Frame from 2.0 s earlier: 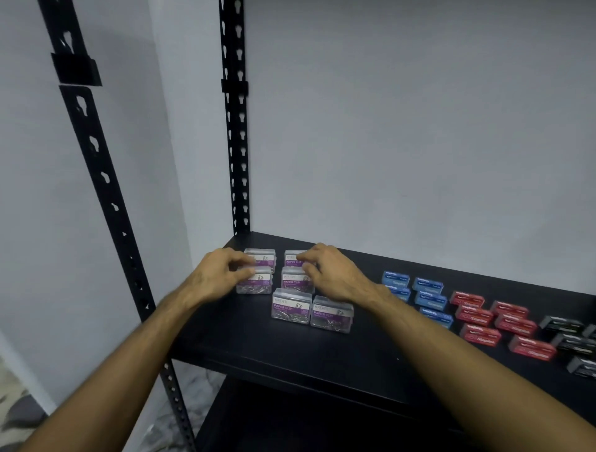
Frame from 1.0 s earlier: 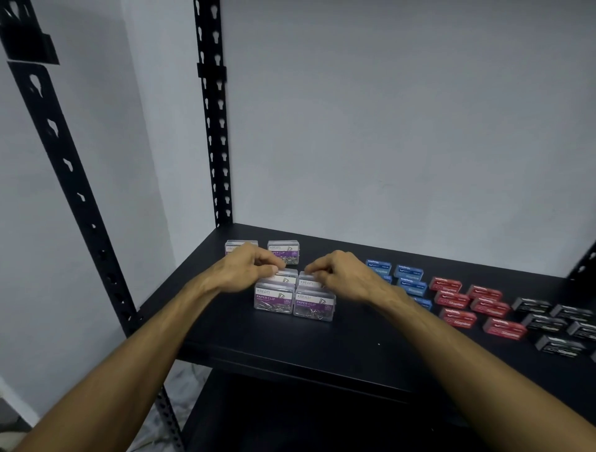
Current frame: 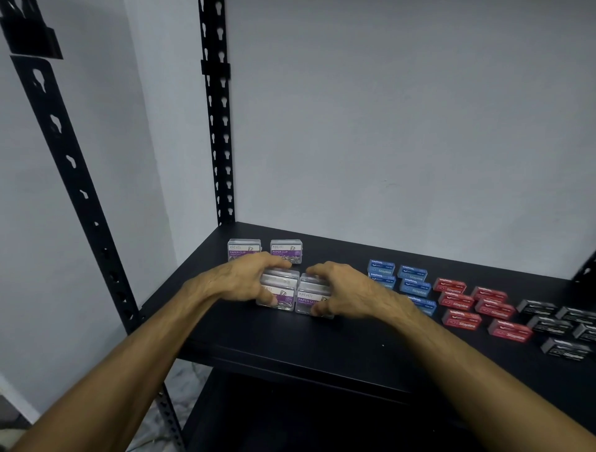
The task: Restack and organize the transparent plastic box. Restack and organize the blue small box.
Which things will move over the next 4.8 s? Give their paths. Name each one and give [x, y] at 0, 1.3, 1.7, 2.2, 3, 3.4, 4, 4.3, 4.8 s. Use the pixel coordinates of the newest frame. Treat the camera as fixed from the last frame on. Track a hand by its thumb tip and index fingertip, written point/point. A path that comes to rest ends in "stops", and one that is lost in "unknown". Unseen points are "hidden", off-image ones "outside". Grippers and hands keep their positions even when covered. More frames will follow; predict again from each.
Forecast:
clear plastic box with purple label: [244, 249] [283, 261] [286, 266] [285, 266] [279, 261] stops
clear plastic box with purple label: [286, 251] [311, 264] [314, 270] stops
small blue staple box: hidden hidden hidden hidden hidden [386, 299] [387, 299] [386, 301] [384, 311]
small blue staple box: [423, 305] [423, 305] [423, 305] [423, 305] [423, 305] [423, 305] [422, 306] [416, 307] [411, 318]
left hand: [278, 299]/[291, 259] [281, 249]/[285, 246] [282, 258]/[290, 256] [279, 305]/[292, 254] [296, 277]/[292, 230] [369, 265]/[368, 252] [387, 299]/[389, 288] [386, 301]/[389, 293] [387, 310]/[389, 304]
right hand: [307, 307]/[306, 264] [313, 251]/[306, 252] [319, 261]/[310, 261] [311, 310]/[308, 261] [319, 293]/[321, 247] [403, 284]/[392, 265] [424, 303]/[415, 297] [418, 303]/[408, 299] [417, 313]/[405, 303]

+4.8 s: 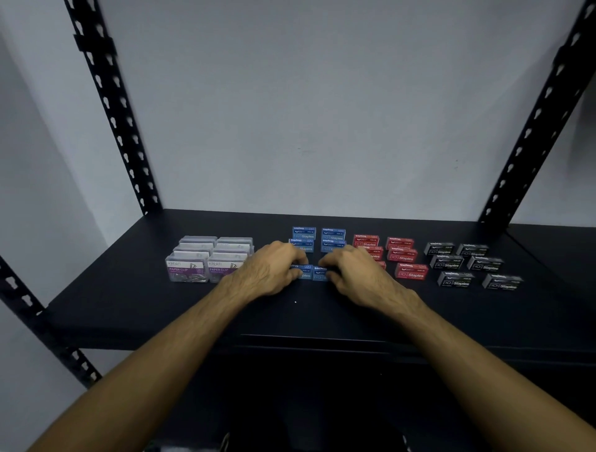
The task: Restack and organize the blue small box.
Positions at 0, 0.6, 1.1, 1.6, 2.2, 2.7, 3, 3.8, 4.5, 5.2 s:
small blue staple box: [302, 244] [302, 244] [303, 246] [303, 247] [305, 248] [302, 262] [301, 263] [299, 266] [296, 265] [294, 266]
small blue staple box: [332, 245] [332, 245] [331, 246] [330, 246] [325, 248] [324, 263] [323, 263] stops
left hand: [302, 270]/[306, 265] [303, 274]/[307, 263] [304, 239]/[305, 226] [304, 242]/[307, 238] [305, 244]/[308, 242] [301, 251]/[308, 255] [302, 253]/[307, 258] [305, 279]/[310, 263] [303, 277]/[305, 252] [303, 235]/[308, 227]
right hand: [327, 268]/[318, 261] [324, 271]/[318, 260] [335, 242]/[329, 229] [333, 241]/[330, 239] [327, 244]/[326, 250] [326, 252]/[317, 259] [325, 253]/[317, 261] [318, 280]/[316, 267] [313, 279]/[312, 257] [333, 234]/[330, 232]

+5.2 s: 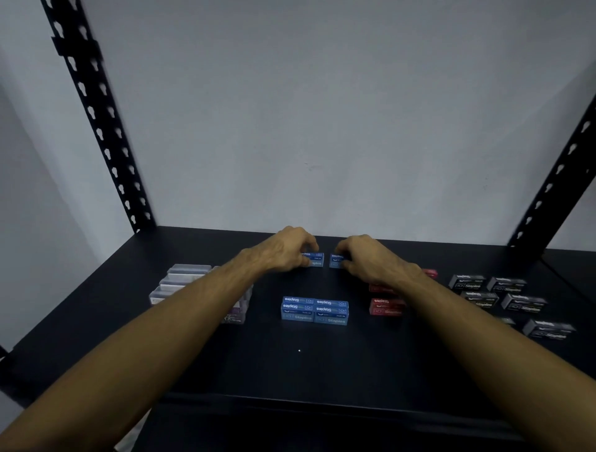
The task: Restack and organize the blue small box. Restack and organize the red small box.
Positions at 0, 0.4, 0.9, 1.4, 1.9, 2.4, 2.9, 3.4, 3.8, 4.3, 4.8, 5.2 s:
small blue staple box: [312, 259] [313, 264] [304, 291] [301, 297] stops
small blue staple box: [340, 261] [333, 266] [328, 291] [327, 297] stops
small red staple box: [386, 307] [386, 307] [386, 307] [386, 307] [386, 307] [386, 307] [386, 307] [392, 305] [393, 307] [392, 317] stops
small red staple box: [451, 319] [451, 319] [451, 319] [451, 319] [451, 319] [451, 319] [451, 319] [440, 318] [429, 316] [425, 325] stops
left hand: [310, 262]/[314, 252] [312, 266]/[315, 261] [308, 279]/[306, 291] [305, 285]/[305, 295] [299, 319]/[307, 294] [309, 309]/[307, 266] [387, 298]/[391, 284] [399, 307]/[402, 298] [400, 309]/[404, 300] [399, 320]/[404, 309] [404, 286]/[395, 272] [393, 285]/[391, 278]
right hand: [343, 262]/[340, 258] [334, 266]/[328, 264] [329, 281]/[322, 292] [325, 290]/[317, 297] [323, 324]/[316, 298] [324, 319]/[324, 274] [433, 302]/[420, 293] [431, 311]/[419, 308] [425, 311]/[410, 306] [424, 320]/[408, 314] [432, 294]/[422, 283] [426, 288]/[420, 288]

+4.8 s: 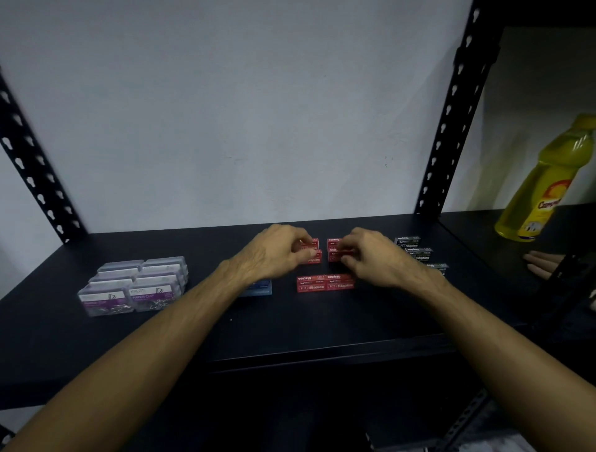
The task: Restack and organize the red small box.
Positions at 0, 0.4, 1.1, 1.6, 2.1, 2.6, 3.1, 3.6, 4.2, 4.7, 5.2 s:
small red staple box: [311, 256] [312, 257] [319, 260] [316, 272] [315, 275] [312, 275] stops
small red staple box: [338, 255] [337, 256] [334, 258] [335, 270] [334, 273] stops
small red staple box: [309, 243] [309, 243] [309, 243] [309, 243] [309, 243] [309, 243] [309, 243] [308, 245] [312, 248] [313, 250] [313, 263]
small red staple box: [335, 243] [335, 243] [335, 243] [335, 243] [335, 243] [335, 243] [335, 243] [335, 245] [330, 247] [329, 248] [332, 262]
left hand: [316, 252]/[312, 242] [314, 255]/[314, 250] [317, 251]/[316, 259] [318, 262]/[320, 268] [322, 266]/[320, 272] [318, 289]/[320, 270] [322, 249]/[312, 233] [311, 246]/[313, 241] [316, 247]/[318, 244] [315, 240]/[318, 248] [315, 253]/[316, 263]
right hand: [342, 256]/[335, 248] [342, 253]/[338, 255] [332, 251]/[324, 258] [336, 259]/[327, 272] [334, 264]/[326, 273] [337, 288]/[329, 280] [330, 269]/[328, 258] [340, 241]/[335, 241] [332, 244]/[325, 245] [331, 240]/[324, 249] [329, 252]/[322, 262]

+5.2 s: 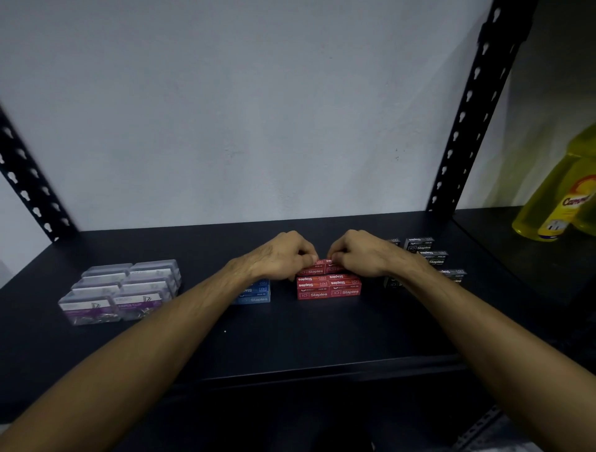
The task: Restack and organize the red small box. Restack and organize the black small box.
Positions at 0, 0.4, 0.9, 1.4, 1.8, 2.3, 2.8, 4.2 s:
small black staple box: [453, 275] [453, 275] [453, 275] [453, 275] [453, 275] [453, 275] [442, 278] [430, 281]
left hand: [318, 256]/[319, 267] [318, 264]/[318, 275] [325, 292]/[324, 271] [318, 296]/[320, 272] [328, 276]/[324, 245] [398, 265]/[395, 257] [402, 278]/[400, 275] [397, 258]/[395, 252]
right hand: [333, 254]/[326, 266] [334, 263]/[328, 275] [332, 296]/[324, 277] [336, 295]/[325, 274] [340, 278]/[336, 242] [438, 260]/[426, 249] [439, 275]/[426, 272] [432, 253]/[417, 253]

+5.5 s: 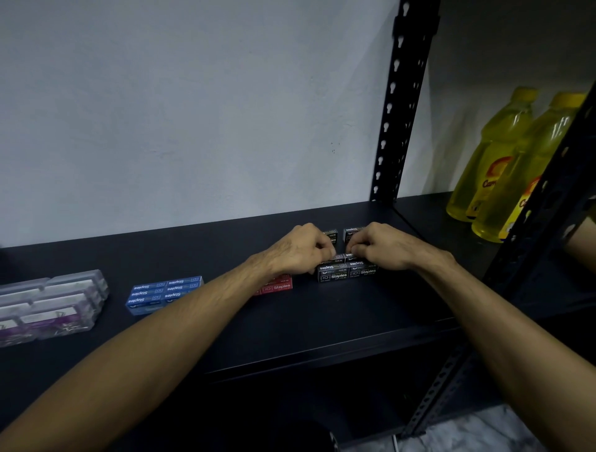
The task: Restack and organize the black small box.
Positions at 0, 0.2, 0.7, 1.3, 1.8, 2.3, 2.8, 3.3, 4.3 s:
small black staple box: [329, 237] [329, 237] [329, 237] [329, 237] [329, 237] [327, 236] [328, 241] [324, 255] [328, 259]
small black staple box: [353, 234] [353, 234] [353, 234] [353, 234] [353, 234] [350, 234] [347, 239] [348, 252] [352, 255]
left hand: [332, 249]/[334, 257] [331, 253]/[334, 260] [349, 264]/[338, 263] [335, 277]/[332, 266] [328, 225]/[323, 220] [330, 236]/[328, 236] [330, 230]/[327, 243] [331, 245]/[328, 257] [338, 275]/[334, 261]
right hand: [352, 247]/[346, 257] [352, 249]/[345, 260] [356, 271]/[341, 259] [359, 274]/[340, 266] [362, 232]/[351, 211] [356, 231]/[344, 231] [348, 229]/[338, 235] [347, 243]/[340, 253] [357, 277]/[341, 262]

